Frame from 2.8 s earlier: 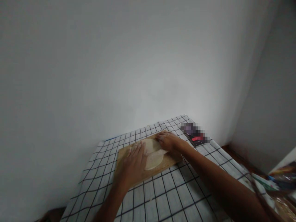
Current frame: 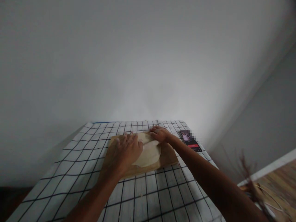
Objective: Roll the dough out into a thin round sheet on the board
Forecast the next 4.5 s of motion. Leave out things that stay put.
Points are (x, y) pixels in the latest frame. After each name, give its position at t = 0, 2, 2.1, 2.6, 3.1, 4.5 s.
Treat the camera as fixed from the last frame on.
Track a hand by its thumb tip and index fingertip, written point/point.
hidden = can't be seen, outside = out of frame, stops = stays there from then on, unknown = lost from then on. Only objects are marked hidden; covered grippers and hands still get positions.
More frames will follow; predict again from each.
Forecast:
wooden rolling pin: (145, 139) (150, 159) (151, 161) (150, 167) (158, 117) (139, 134)
left hand: (139, 143)/(137, 136) (146, 155)/(149, 141) (145, 162)/(150, 147) (143, 169)/(148, 154) (130, 137)/(134, 132) unknown
right hand: (151, 135)/(150, 135) (160, 148)/(158, 142) (161, 156)/(158, 149) (154, 160)/(155, 150) (164, 123)/(162, 132) (150, 141)/(147, 137)

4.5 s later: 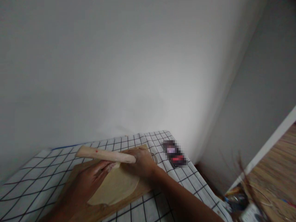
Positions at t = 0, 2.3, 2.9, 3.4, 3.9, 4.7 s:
wooden rolling pin: (112, 157) (128, 149) (145, 133) (156, 131) (158, 130) (156, 132)
round dough sheet: (117, 183) (112, 177) (108, 178) (109, 179) (111, 179) (114, 180)
right hand: (127, 163)/(123, 158) (133, 160)/(133, 162) (134, 155)/(134, 155) (143, 145)/(141, 144) (147, 142)/(145, 141) (147, 142)/(147, 142)

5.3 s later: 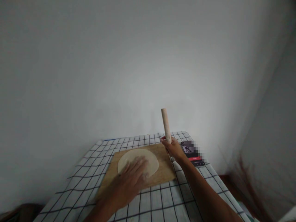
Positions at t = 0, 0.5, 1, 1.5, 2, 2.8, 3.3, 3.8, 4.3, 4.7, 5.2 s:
wooden rolling pin: (167, 131) (155, 136) (150, 139) (151, 139) (148, 148) (140, 162) (143, 153) (141, 157) (141, 161) (147, 161) (144, 160)
left hand: (143, 176)/(148, 161) (136, 161)/(139, 152) unknown
right hand: (161, 139)/(162, 141) (156, 147)/(158, 149) (154, 150)/(157, 151) (156, 150)/(158, 150) (153, 155)/(155, 151) (149, 162)/(150, 158) (152, 154)/(153, 154) (149, 157)/(150, 156) (148, 162)/(151, 158) (158, 142)/(163, 141) (159, 141)/(158, 138)

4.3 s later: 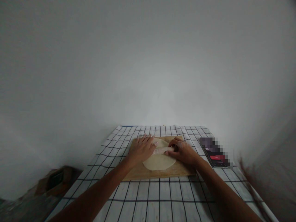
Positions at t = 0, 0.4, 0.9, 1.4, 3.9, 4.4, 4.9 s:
wooden rolling pin: (160, 150) (165, 151) (162, 150) (160, 143) (160, 148) (159, 140) (157, 148)
left hand: (155, 145)/(155, 138) (151, 150)/(154, 146) (151, 148)/(154, 143) (156, 129)/(155, 134) (148, 145)/(154, 141) unknown
right hand: (167, 153)/(170, 149) (178, 135)/(182, 134) (180, 133)/(178, 131) (172, 140)/(170, 141) (167, 146)/(167, 145) (168, 145)/(168, 142) (164, 150)/(164, 143)

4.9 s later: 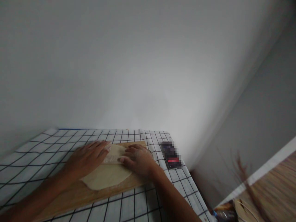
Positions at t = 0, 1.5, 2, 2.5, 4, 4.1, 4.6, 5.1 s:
wooden rolling pin: (112, 159) (119, 150) (119, 150) (116, 157) (120, 152) (119, 152) (110, 164) (113, 169)
left hand: (100, 154)/(108, 150) (126, 135)/(122, 136) (126, 136)/(119, 142) (109, 143)/(113, 137) (112, 140)/(115, 135) (111, 141)/(115, 135) (85, 175)/(99, 158) (91, 176)/(103, 161)
right hand: (120, 161)/(123, 153) (124, 158)/(126, 151) (125, 157)/(125, 151) (120, 164)/(120, 157) (133, 149)/(129, 151) (133, 149)/(130, 151) (127, 150)/(130, 156) (131, 150)/(132, 156)

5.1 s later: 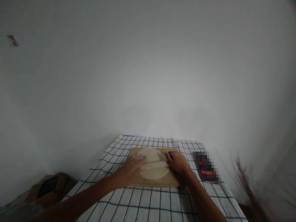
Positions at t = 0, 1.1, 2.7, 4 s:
wooden rolling pin: (154, 165) (161, 170) (162, 179) (164, 160)
left hand: (142, 166)/(148, 158) (158, 166)/(159, 157) (160, 163)/(160, 153) (160, 153)/(158, 147)
right hand: (166, 153)/(167, 159) (166, 163)/(168, 170) (170, 167)/(168, 161) (169, 155)/(165, 152)

